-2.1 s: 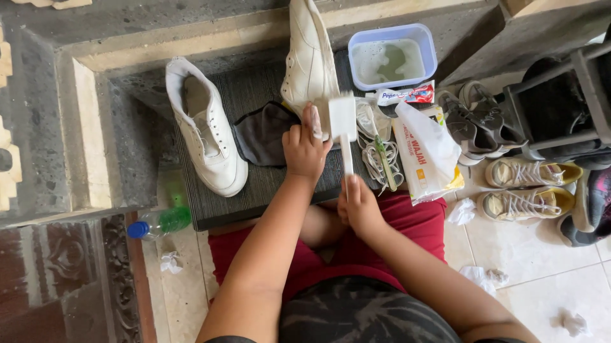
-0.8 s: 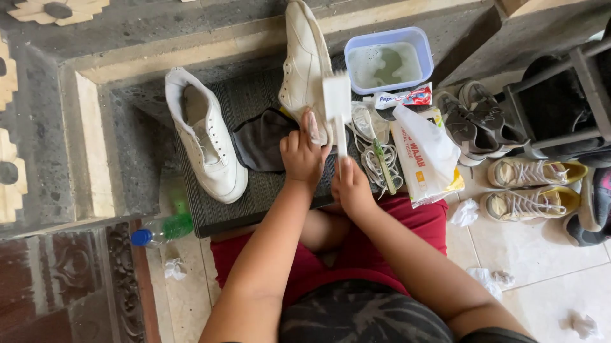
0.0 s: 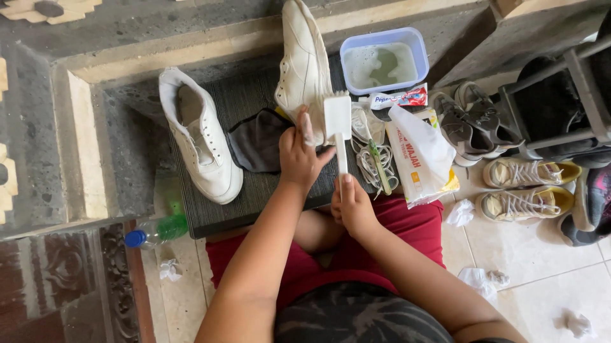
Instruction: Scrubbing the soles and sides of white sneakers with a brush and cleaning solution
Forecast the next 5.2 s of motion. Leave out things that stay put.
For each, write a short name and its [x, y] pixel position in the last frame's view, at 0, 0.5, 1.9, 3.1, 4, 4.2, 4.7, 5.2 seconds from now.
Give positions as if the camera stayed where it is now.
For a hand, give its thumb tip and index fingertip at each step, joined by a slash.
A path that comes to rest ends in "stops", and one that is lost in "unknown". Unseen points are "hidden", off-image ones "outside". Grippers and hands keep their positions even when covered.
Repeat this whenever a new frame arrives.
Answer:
white sneaker: [304, 72] [308, 82] [312, 73] [295, 120] [310, 123] [303, 125] [284, 128] [297, 123]
white scrub brush: [339, 127] [336, 93] [348, 125] [361, 109] [343, 99] [332, 110] [306, 101] [322, 115]
left hand: [337, 142]/[306, 114] [299, 75]/[255, 72] [312, 68]/[280, 63] [300, 114]/[270, 108] [316, 82]/[293, 65] [306, 76]/[285, 65] [277, 71]/[265, 66] [293, 71]/[273, 62]
right hand: [349, 174]/[334, 192] [350, 143]/[340, 163] [359, 172]/[348, 190] [361, 158]/[367, 176] [354, 144]/[355, 116] [343, 160]/[348, 130] [327, 146]/[323, 118] [339, 163]/[341, 131]

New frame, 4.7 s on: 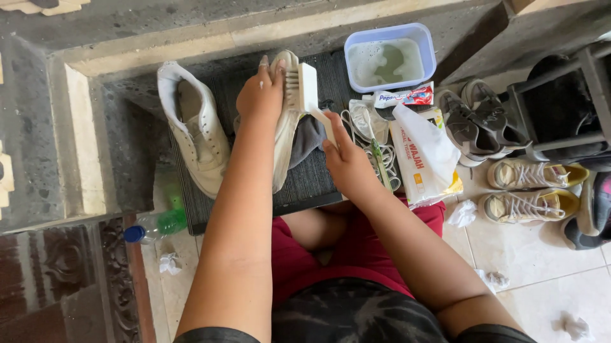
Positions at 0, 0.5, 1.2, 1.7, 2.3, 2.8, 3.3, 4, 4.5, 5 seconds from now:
white sneaker: [285, 124] [299, 119] [304, 120] [301, 120] [302, 120] [306, 101] [312, 119] [324, 132] [328, 140] [319, 129]
white scrub brush: [308, 97] [324, 112] [328, 136] [328, 95] [326, 75] [348, 87] [340, 95] [352, 97] [347, 108] [337, 94]
left hand: [279, 65]/[267, 59] [296, 65]/[275, 55] [305, 71]/[284, 61] [299, 67]/[282, 57] [299, 72]/[279, 60] [297, 80]/[280, 35] [282, 80]/[301, 74] [291, 92]/[311, 81] [303, 100]/[316, 90] [286, 100]/[303, 87]
right hand: [329, 144]/[325, 115] [341, 161]/[343, 129] [350, 179]/[347, 155] [345, 141]/[345, 114] [346, 117]/[342, 92] [370, 162]/[372, 114] [372, 170]/[375, 123] [386, 174]/[386, 122] [369, 193]/[370, 134] [365, 175]/[362, 117]

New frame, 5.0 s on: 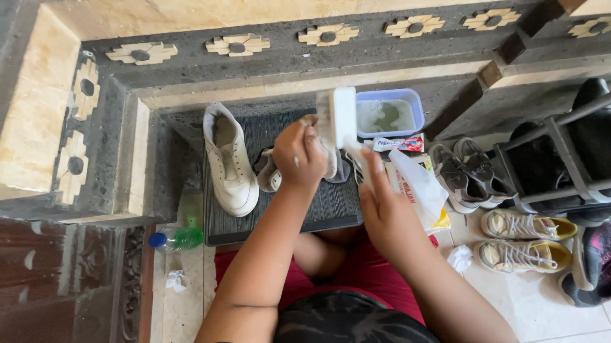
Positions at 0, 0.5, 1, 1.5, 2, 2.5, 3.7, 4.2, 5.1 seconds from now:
white sneaker: [328, 154] [322, 151] [321, 146] [320, 120] [316, 118] [308, 138] [301, 132] stops
white scrub brush: [343, 127] [346, 119] [353, 116] [376, 122] [366, 138] [363, 145] [342, 175] [340, 183] [336, 172]
left hand: [306, 130]/[319, 123] [299, 132]/[318, 124] [306, 124]/[322, 121] [299, 112]/[327, 89] [325, 124]/[314, 90] [309, 157]/[301, 121] [330, 176]/[315, 157] stops
right hand: [360, 187]/[360, 145] [364, 183]/[364, 144] [371, 175]/[375, 141] [390, 182]/[397, 148] [382, 190]/[387, 159] [378, 198]/[383, 166] [365, 231]/[358, 195] [355, 237]/[353, 202] [354, 219]/[352, 187]

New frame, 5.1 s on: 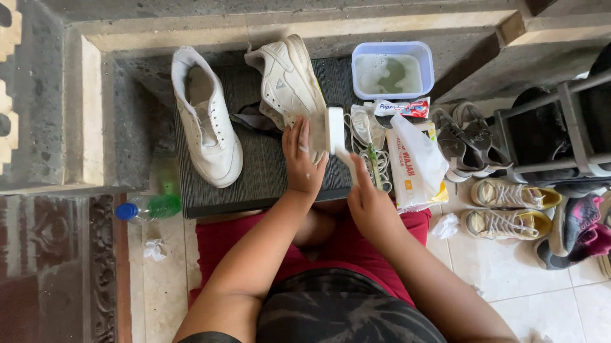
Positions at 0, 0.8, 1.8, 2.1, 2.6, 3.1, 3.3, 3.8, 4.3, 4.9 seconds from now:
white scrub brush: [335, 138] [335, 121] [327, 86] [334, 131] [317, 71] [321, 71] [307, 49] [316, 75] [316, 75] [296, 39]
right hand: [354, 191]/[352, 155] [352, 174]/[354, 139] [353, 129]/[349, 102] [361, 181]/[356, 149] [349, 119]/[336, 90] [351, 131]/[337, 92] [333, 105]/[326, 69] [340, 122]/[333, 95] [341, 119]/[337, 94] [324, 82]/[314, 51]

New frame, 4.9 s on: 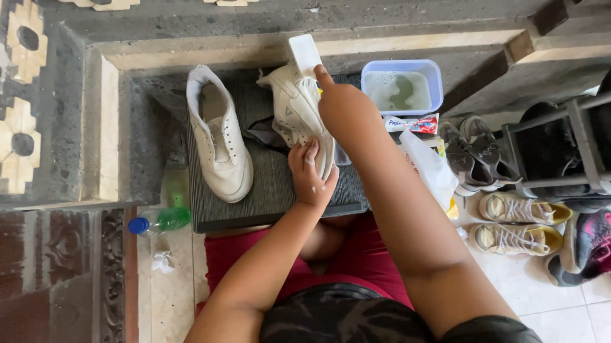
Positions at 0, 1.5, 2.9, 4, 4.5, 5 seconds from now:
white sneaker: [301, 112] [305, 111] [312, 113] [320, 123] [320, 117] [331, 130]
white scrub brush: [306, 58] [317, 59] [348, 119] [383, 124] [372, 123] [384, 104]
left hand: [329, 162]/[318, 142] [337, 163]/[323, 142] [301, 39]/[286, 70] [331, 106]/[323, 106] [320, 100]/[313, 107] [339, 123]/[319, 128]
right hand: [334, 99]/[324, 69] [338, 95]/[336, 67] [374, 170]/[370, 136] [402, 197]/[406, 160] [396, 198]/[391, 161] [405, 179]/[408, 139]

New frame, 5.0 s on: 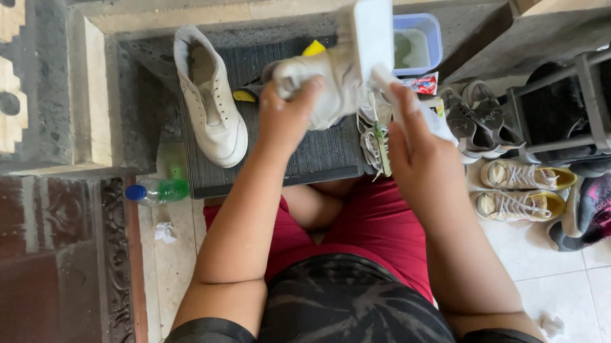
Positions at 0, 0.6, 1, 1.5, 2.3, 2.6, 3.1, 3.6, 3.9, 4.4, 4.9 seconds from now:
white sneaker: [321, 88] [318, 81] [323, 91] [327, 86] [331, 95] [308, 105] [295, 115] [303, 109] [302, 105] [291, 109] [361, 78]
white scrub brush: [372, 52] [400, 83] [383, 71] [391, 70] [389, 102] [363, 102] [357, 137] [349, 75] [397, 60] [398, 46] [423, 41]
left hand: [328, 79]/[309, 88] [325, 86]/[312, 103] [342, 90]/[332, 105] [331, 86]/[327, 99] [340, 95]/[330, 115] [327, 128]/[312, 146] [327, 165]/[322, 164] [322, 161]/[317, 163] [310, 140]/[309, 131] [275, 134]/[275, 134] [338, 110]/[340, 106]
right hand: [395, 133]/[397, 90] [420, 173]/[425, 130] [402, 148]/[403, 108] [404, 145]/[405, 103] [406, 176]/[406, 139] [393, 153]/[391, 124] [393, 185]/[384, 158] [367, 124]/[368, 91] [406, 114]/[409, 86] [400, 83]/[404, 69] [421, 86]/[423, 69]

